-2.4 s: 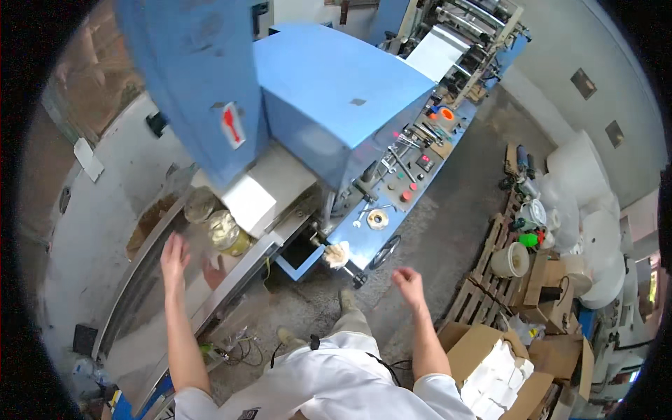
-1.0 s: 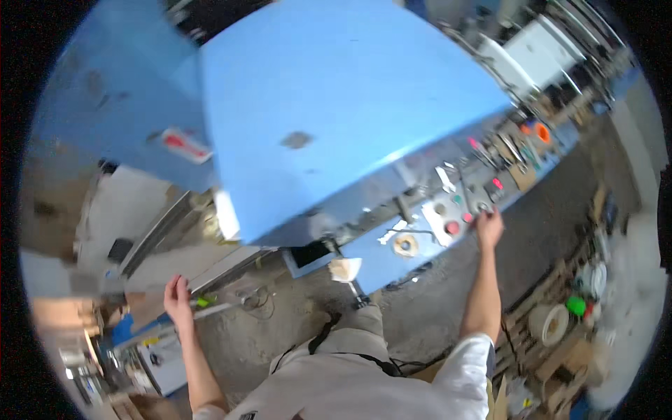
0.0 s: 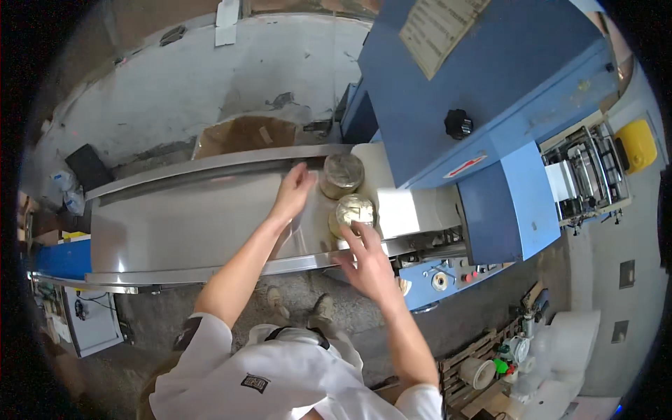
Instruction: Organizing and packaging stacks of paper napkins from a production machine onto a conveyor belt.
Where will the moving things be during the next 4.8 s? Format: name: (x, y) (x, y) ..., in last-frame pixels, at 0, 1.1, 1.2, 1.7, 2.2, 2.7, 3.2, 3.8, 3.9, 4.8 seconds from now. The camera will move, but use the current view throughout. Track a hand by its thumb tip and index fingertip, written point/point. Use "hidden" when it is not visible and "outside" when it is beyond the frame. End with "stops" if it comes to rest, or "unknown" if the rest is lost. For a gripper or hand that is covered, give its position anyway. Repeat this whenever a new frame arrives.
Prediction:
yellow foil-topped jar: (353, 215) (415, 311) (412, 312) (394, 303) (360, 261) (377, 228) stops
dark brownish jar: (341, 174) (341, 174) (341, 174) (341, 174) (341, 174) (341, 174) (341, 174) (326, 189) (327, 190) (324, 233)
white napkin stack: (397, 212) (400, 210) (401, 211) (388, 209) (209, 223) (157, 233) stops
white napkin stack with gold logo: (373, 166) (373, 166) (373, 166) (373, 166) (373, 166) (373, 166) (373, 166) (373, 166) (373, 166) (375, 189)
left hand: (318, 176)/(313, 168) (405, 222)/(369, 204) (405, 222)/(370, 205) (393, 212)/(377, 191) (205, 241)/(213, 230) (126, 238)/(125, 224) (200, 226)/(202, 211) (275, 181)/(275, 171) (285, 174)/(283, 165) (378, 166)/(376, 151)
right hand: (345, 259)/(349, 228) (421, 323)/(436, 295) (418, 324)/(432, 297) (401, 316)/(418, 282) (360, 278)/(383, 237) (369, 241)/(393, 208) (355, 235)/(372, 211) (310, 212)/(326, 176) (303, 220)/(320, 183) (292, 245)/(308, 216)

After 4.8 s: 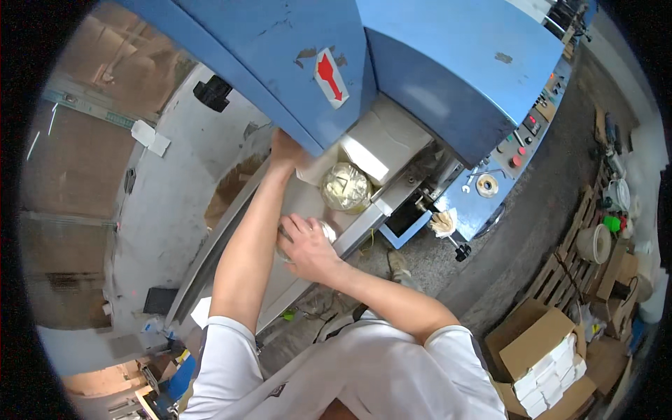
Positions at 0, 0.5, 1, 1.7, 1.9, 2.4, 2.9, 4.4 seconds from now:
dark brownish jar: (304, 237) (304, 238) (311, 158) (308, 170) stops
white napkin stack with gold logo: (316, 164) (306, 165) (227, 277) (247, 282) (232, 279) (246, 267) (254, 270) (260, 255)
left hand: (313, 137)/(305, 125) (292, 147)/(286, 140) (224, 268)/(217, 252) (240, 267)/(258, 258) (216, 249)/(247, 242) (243, 241)/(256, 231) (264, 257)/(261, 243) (264, 245)/(265, 245)
right hand: (291, 264)/(281, 234) (295, 263)/(282, 230) (311, 179)/(302, 148) (262, 237)/(275, 243) (234, 222)/(253, 233) (255, 212)/(265, 225) (269, 220)/(277, 226) (269, 219)/(284, 200)

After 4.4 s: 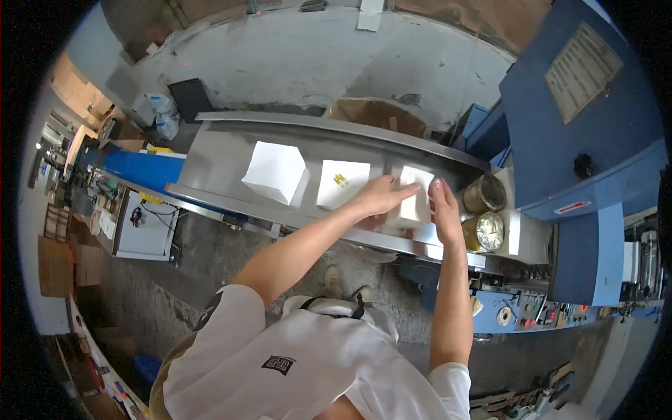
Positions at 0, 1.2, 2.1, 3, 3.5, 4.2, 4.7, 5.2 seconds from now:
white napkin stack with gold logo: (416, 194) (420, 196) (415, 195) (401, 196) (393, 192) (394, 187) (422, 197) (372, 226)
small napkin stack with gold logo: (342, 185) (342, 185) (362, 191) hidden hidden hidden hidden hidden
left hand: (417, 191)/(396, 184) (356, 99)/(351, 103) (359, 185)/(349, 180) (390, 232)/(383, 180) (392, 225)/(377, 171) (393, 182)/(394, 178) (396, 172)/(423, 175) (363, 222)/(364, 205)
right hand: (441, 184)/(444, 183) (428, 194)/(441, 186) (404, 198)/(418, 184) (396, 239)/(412, 197) (389, 233)/(409, 190) (396, 197)/(411, 182) (463, 193)/(452, 186) (411, 218)/(422, 198)

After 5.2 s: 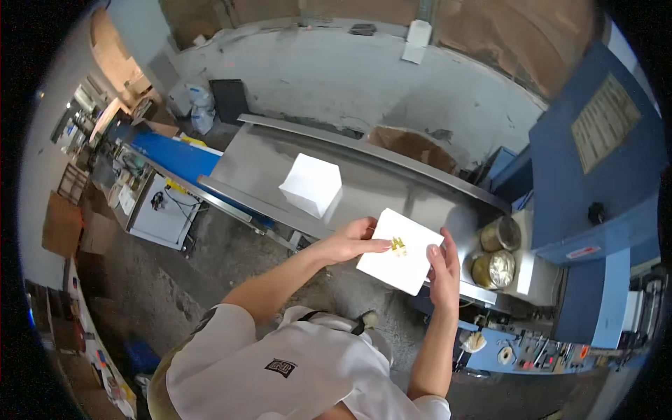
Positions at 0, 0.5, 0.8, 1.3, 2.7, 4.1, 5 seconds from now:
white napkin stack: (312, 184) (312, 184) (312, 184) (325, 183) (313, 145) (304, 145) (354, 88)
white napkin stack with gold logo: (400, 250) (243, 158) (238, 155) stops
left hand: (392, 245)/(392, 230) (238, 156)/(247, 155) (248, 150)/(247, 146) (322, 170)/(327, 186) (329, 192)/(325, 149) (323, 182)/(326, 158) (366, 102)/(367, 108)
right hand: (436, 248)/(446, 231) (335, 192)/(353, 178) (315, 182)/(328, 165) (342, 191)/(352, 177) unknown

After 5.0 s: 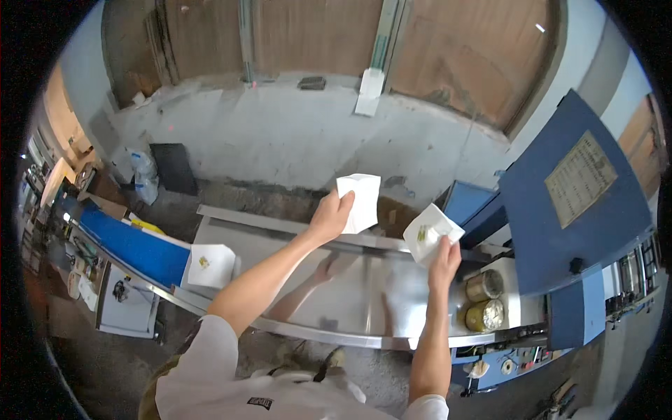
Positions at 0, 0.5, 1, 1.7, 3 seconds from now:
white napkin stack: (359, 202) (334, 297) (339, 297) (335, 291) (335, 291)
small napkin stack with gold logo: (432, 234) (361, 301) (366, 299) (406, 298) (367, 298)
left hand: (354, 194)/(351, 196) (345, 290)/(337, 286) (347, 310)/(328, 277) (332, 283)/(320, 262) (341, 317)/(344, 295)
right hand: (449, 240)/(444, 237) (367, 295)/(364, 297) (361, 301)/(369, 292) (425, 310)/(425, 293) (384, 309)/(389, 293)

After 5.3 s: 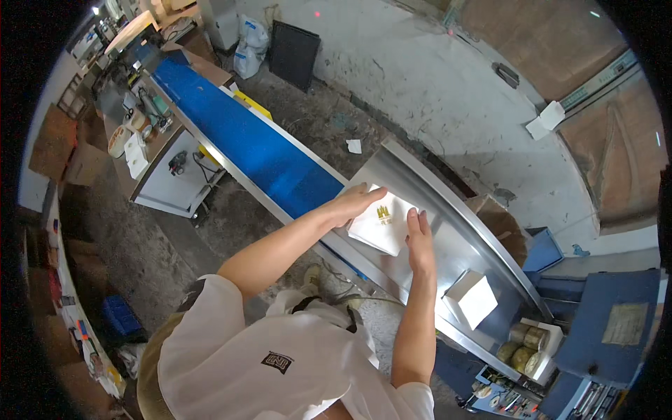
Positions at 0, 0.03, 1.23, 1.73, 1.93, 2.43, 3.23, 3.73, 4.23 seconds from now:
white napkin stack with gold logo: (382, 220) (383, 221) (396, 225) (388, 220) stops
thin napkin bunch with gold logo: hidden hidden hidden hidden hidden hidden (462, 296) (442, 264) (394, 220)
left hand: (386, 191)/(383, 199) (384, 192)/(382, 198) (396, 222)/(401, 193) (413, 218)/(422, 186) (453, 273)/(457, 253) (457, 298)/(457, 282) (469, 284)/(480, 277) (438, 262)/(439, 255) (378, 207)/(370, 194)
right hand: (414, 210)/(421, 215) (416, 213)/(422, 217) (419, 286)/(426, 269) (478, 321)/(482, 313) (492, 312)/(503, 307) (488, 300)/(493, 296) (491, 317)/(488, 301) (458, 279)/(456, 270) (414, 241)/(422, 232)

